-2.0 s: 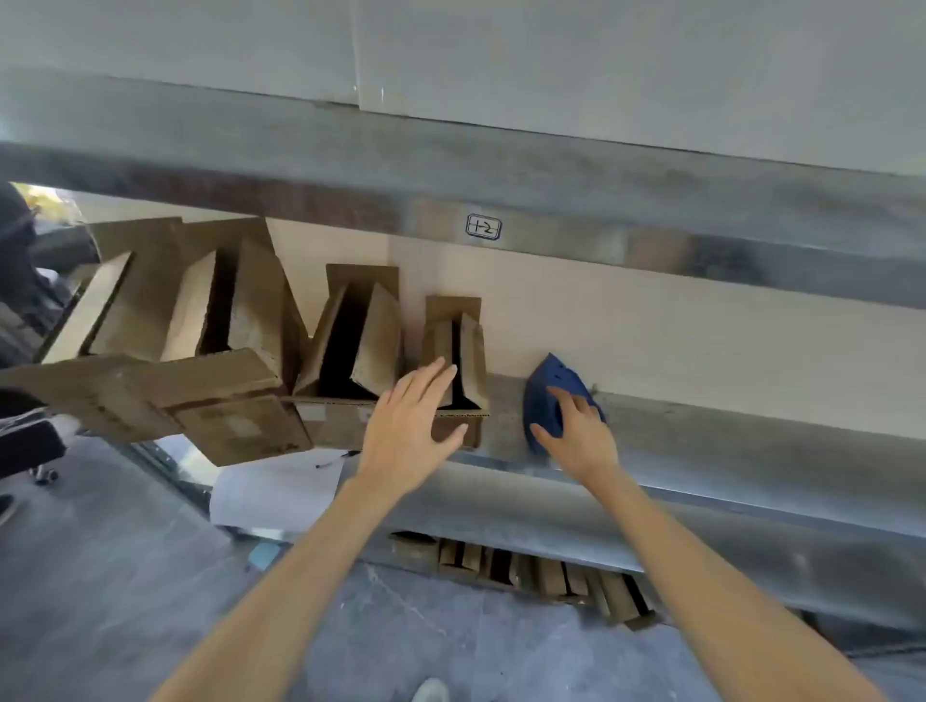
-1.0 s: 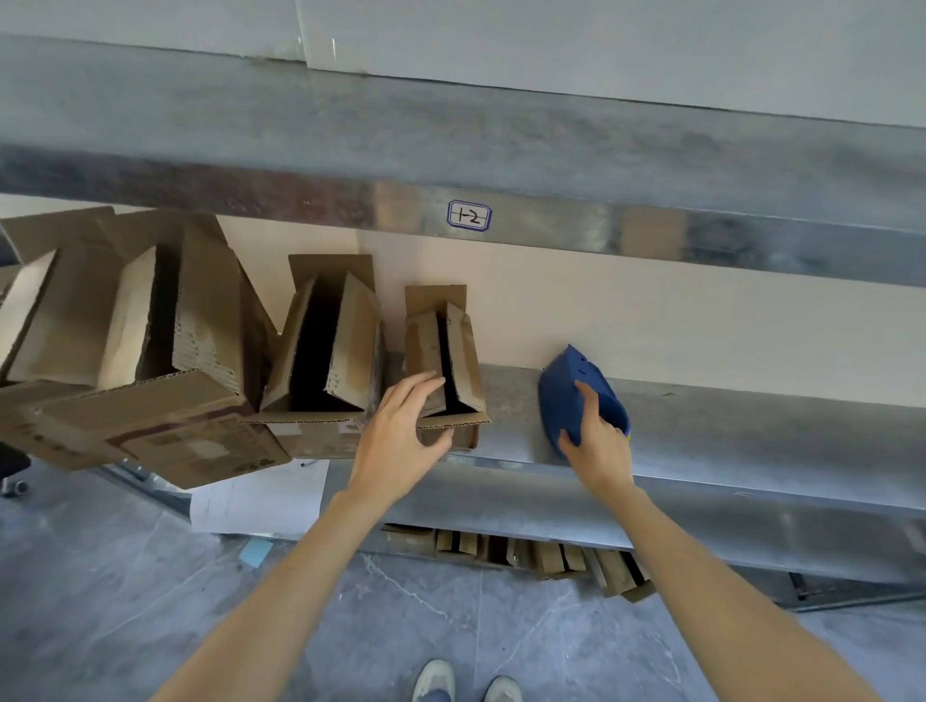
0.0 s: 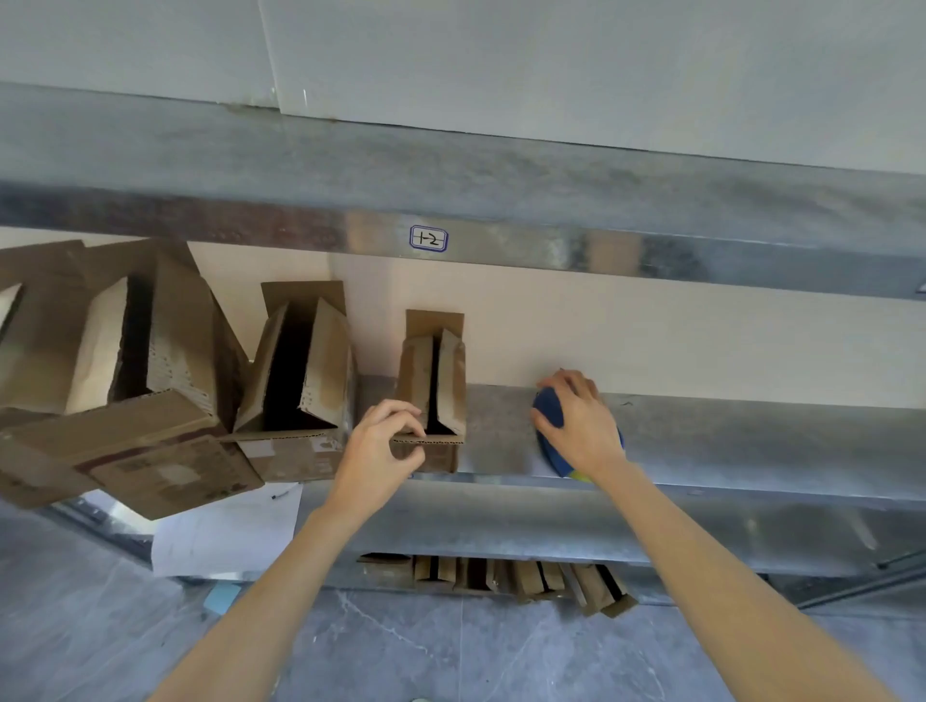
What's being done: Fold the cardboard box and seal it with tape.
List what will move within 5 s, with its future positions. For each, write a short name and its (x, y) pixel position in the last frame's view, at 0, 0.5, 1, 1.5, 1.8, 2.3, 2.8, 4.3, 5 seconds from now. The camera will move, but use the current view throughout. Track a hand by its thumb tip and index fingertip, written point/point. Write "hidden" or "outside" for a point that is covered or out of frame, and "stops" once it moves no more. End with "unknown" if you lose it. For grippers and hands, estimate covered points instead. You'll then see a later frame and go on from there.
small cardboard box: (431, 391) (449, 408) (445, 406) (451, 406) (469, 413) (466, 422) (470, 424) (484, 418) (476, 423)
left hand: (417, 449)/(422, 443) (404, 447)/(408, 441) (417, 437)/(389, 401) (434, 446)/(394, 393) (420, 438)/(407, 378) (417, 402)/(380, 362) (438, 392)/(407, 359) (449, 442)/(438, 388) (437, 419)/(412, 368)
right hand: (537, 415)/(543, 389) (469, 434)/(462, 384) (465, 440)/(467, 399) (463, 432)/(471, 394) (500, 399)/(510, 366) (509, 397)/(523, 371) (516, 409)/(518, 401) (519, 392)/(527, 357) (513, 422)/(525, 368)

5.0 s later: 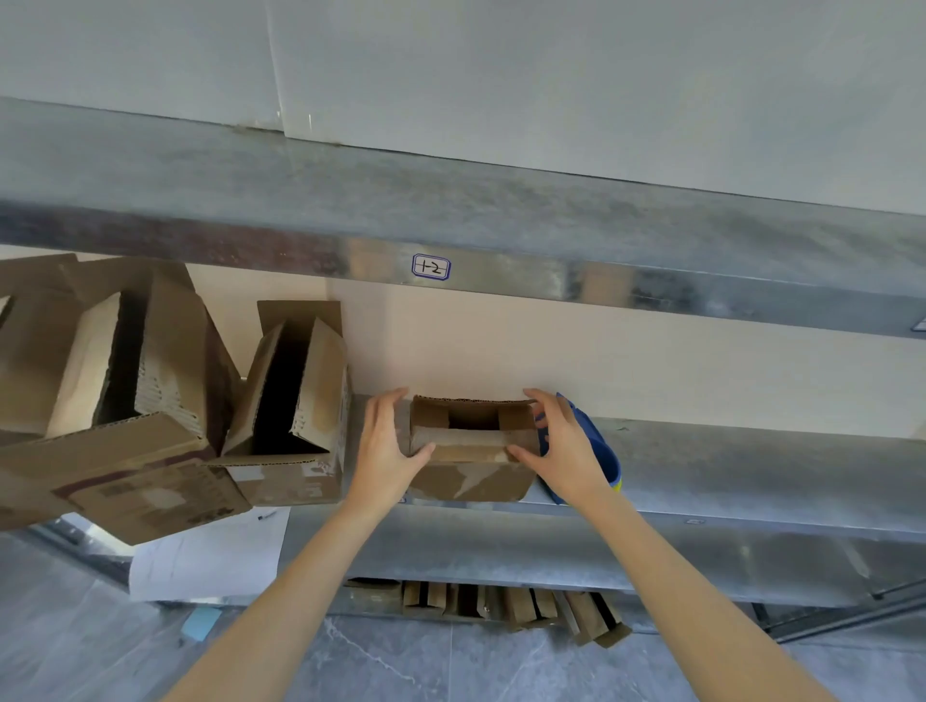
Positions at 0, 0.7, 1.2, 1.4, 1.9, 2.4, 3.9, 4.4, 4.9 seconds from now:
blue tape dispenser: (593, 450) (593, 450) (593, 450) (593, 450) (593, 450) (577, 443) (505, 407) (509, 411) (508, 404)
left hand: (432, 443)/(408, 390) (444, 434)/(447, 416) (475, 432)/(472, 411) (474, 431)/(472, 410) (474, 431)/(471, 411) (467, 434)/(468, 420) (470, 442)/(455, 411) (465, 444)/(455, 415) (446, 422)/(440, 395)
right hand: (509, 447)/(523, 393) (532, 426)/(522, 417) (493, 426)/(489, 410) (492, 424)/(490, 411) (511, 418)/(508, 408) (550, 464)/(565, 425) (500, 417)/(488, 369) (505, 419)/(490, 377) (502, 410)/(493, 366)

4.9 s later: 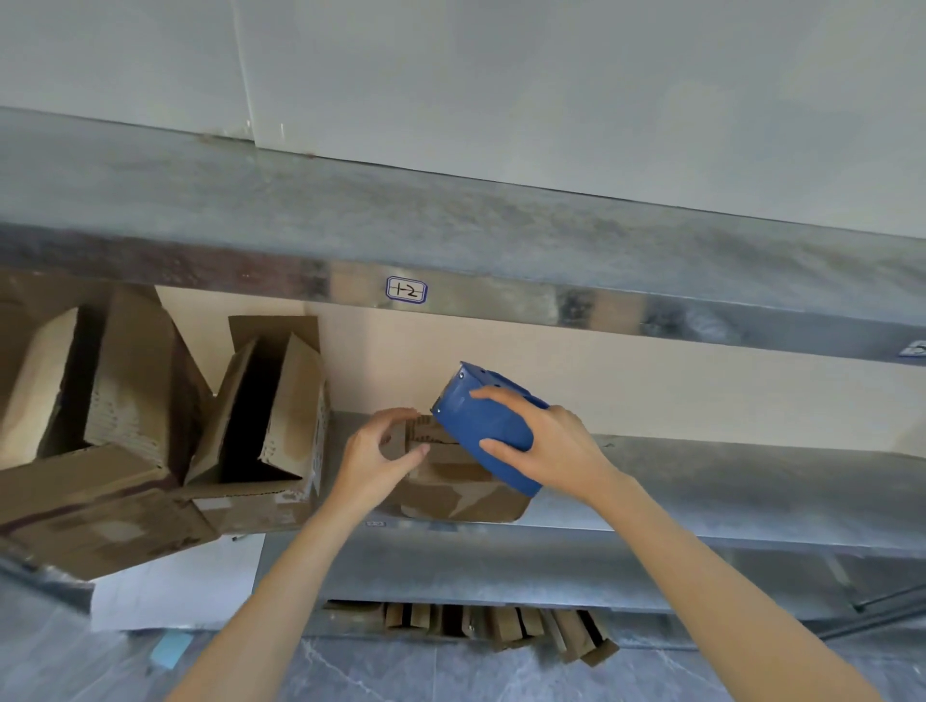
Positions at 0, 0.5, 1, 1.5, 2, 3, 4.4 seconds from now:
blue tape dispenser: (491, 427) (489, 444) (494, 453) (488, 457) (504, 435) (564, 441) (544, 437)
left hand: (426, 445)/(421, 416) (425, 411)/(447, 398) (433, 427)/(453, 417) (426, 435)/(443, 414) (418, 403)/(431, 382) (389, 416)/(403, 394) (390, 437)/(385, 418)
right hand: (484, 433)/(475, 388) (484, 463)/(462, 409) (490, 470)/(464, 423) (486, 475)/(464, 426) (499, 449)/(478, 405) (555, 451)/(531, 410) (527, 442)/(504, 408)

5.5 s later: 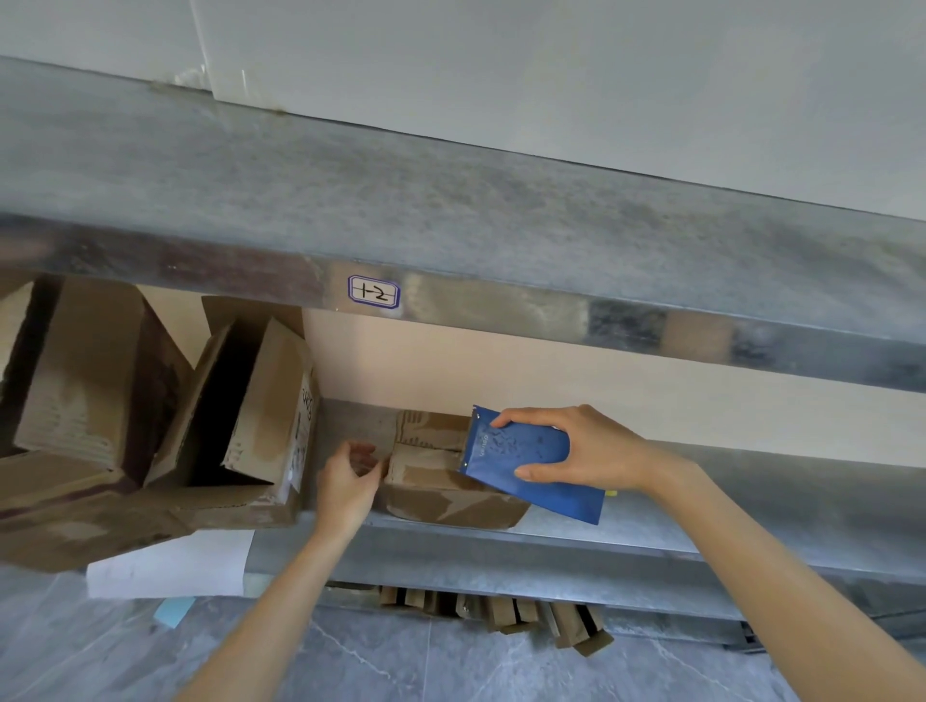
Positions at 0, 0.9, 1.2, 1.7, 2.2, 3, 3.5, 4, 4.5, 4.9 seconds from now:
small cardboard box: (450, 472) (454, 472) (452, 475) (458, 474) (459, 473) (461, 470) stops
blue tape dispenser: (535, 463) (537, 467) (548, 466) (609, 474) (648, 482) (632, 489) (603, 485) (598, 483) (574, 476) (575, 462)
left hand: (387, 458)/(376, 452) (467, 504)/(448, 416) (461, 508)/(451, 417) (458, 502)/(456, 413) (456, 503)/(456, 414) (457, 501)/(455, 413) (458, 502)/(452, 413) (464, 502)/(455, 412) (461, 495)/(443, 404) (462, 498)/(447, 408)
right hand: (514, 469)/(491, 424) (516, 472)/(492, 428) (530, 470)/(504, 427) (592, 479)/(563, 436) (631, 487)/(603, 444) (606, 492)/(584, 453) (573, 488)/(550, 451) (565, 489)/(543, 448) (558, 485)/(555, 433) (549, 475)/(559, 426)

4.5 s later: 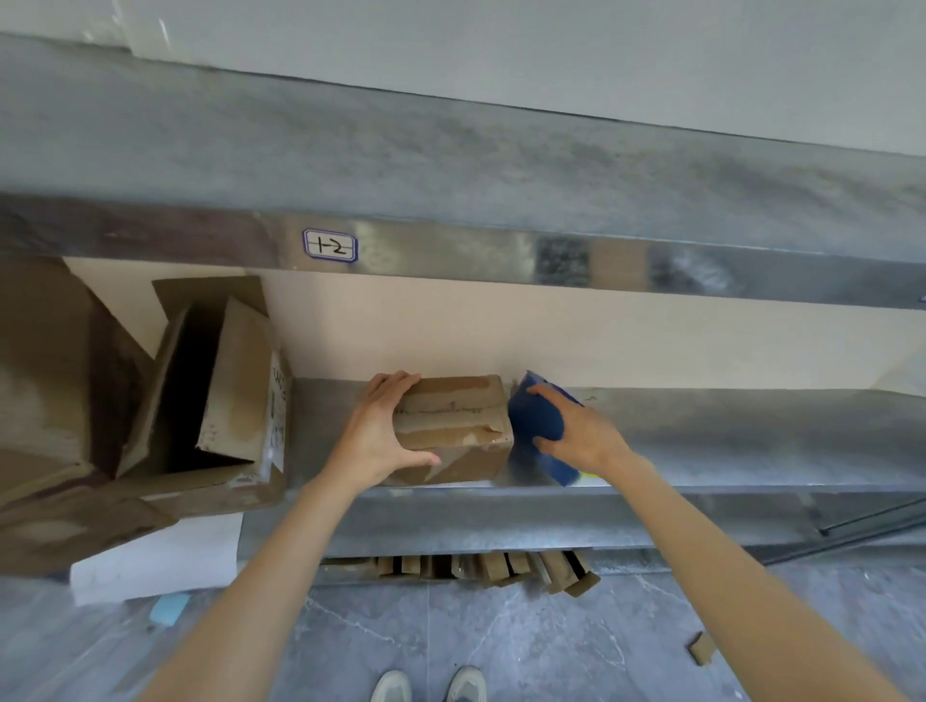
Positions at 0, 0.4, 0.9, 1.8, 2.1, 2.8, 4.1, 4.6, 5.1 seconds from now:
left hand: (443, 456)/(418, 371) (445, 458)/(422, 374) (446, 457)/(423, 374) (453, 455)/(413, 371) (451, 456)/(420, 381) (416, 411)/(396, 372) (402, 400)/(392, 377) (436, 411)/(413, 370) (442, 420)/(419, 367)
right hand: (537, 438)/(530, 389) (527, 431)/(533, 383) (540, 427)/(547, 371) (459, 402)/(471, 367) (454, 407)/(461, 380) (457, 401)/(473, 364) (470, 395)/(487, 367) (449, 405)/(478, 364) (447, 405)/(452, 369)

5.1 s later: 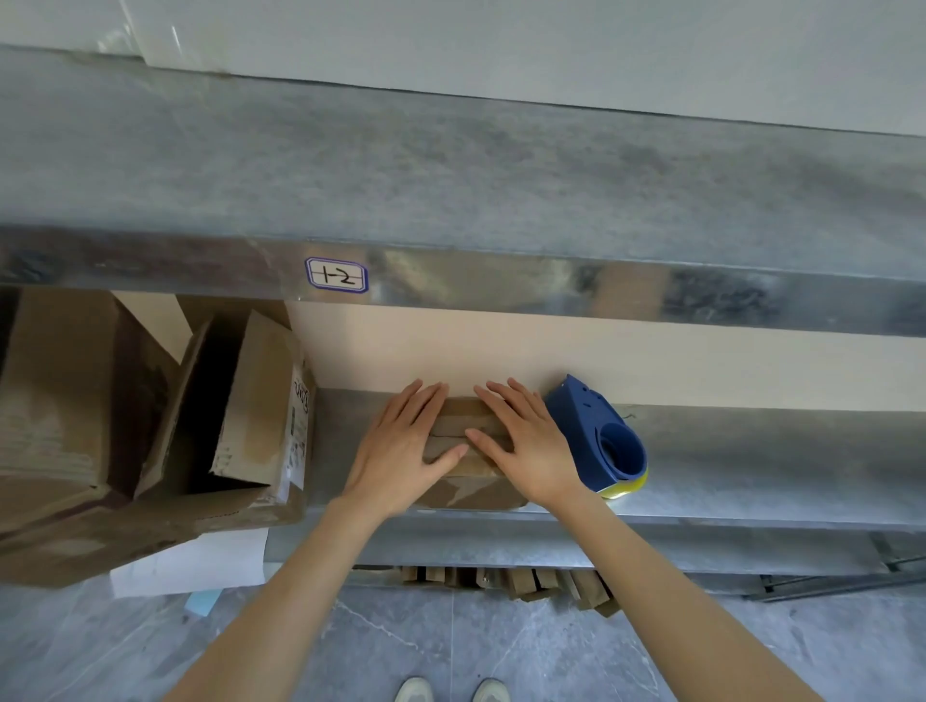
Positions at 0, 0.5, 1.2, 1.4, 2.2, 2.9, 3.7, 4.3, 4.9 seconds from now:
blue tape dispenser: (598, 437) (598, 437) (598, 437) (598, 437) (598, 437) (589, 440) (586, 429) (589, 430) (579, 407)
left hand: (466, 443)/(443, 383) (451, 427)/(434, 385) (432, 446)/(410, 394) (433, 434)/(425, 388) (478, 468)/(426, 430) (473, 482)/(426, 436) (466, 502)/(424, 457) (492, 504)/(467, 449) (484, 492)/(462, 443)
right hand: (471, 427)/(478, 386) (488, 413)/(502, 381) (505, 434)/(506, 414) (508, 438)/(513, 417) (502, 448)/(496, 412) (570, 440)/(565, 406) (599, 466)/(560, 409) (583, 452)/(563, 411) (585, 430)/(577, 392)

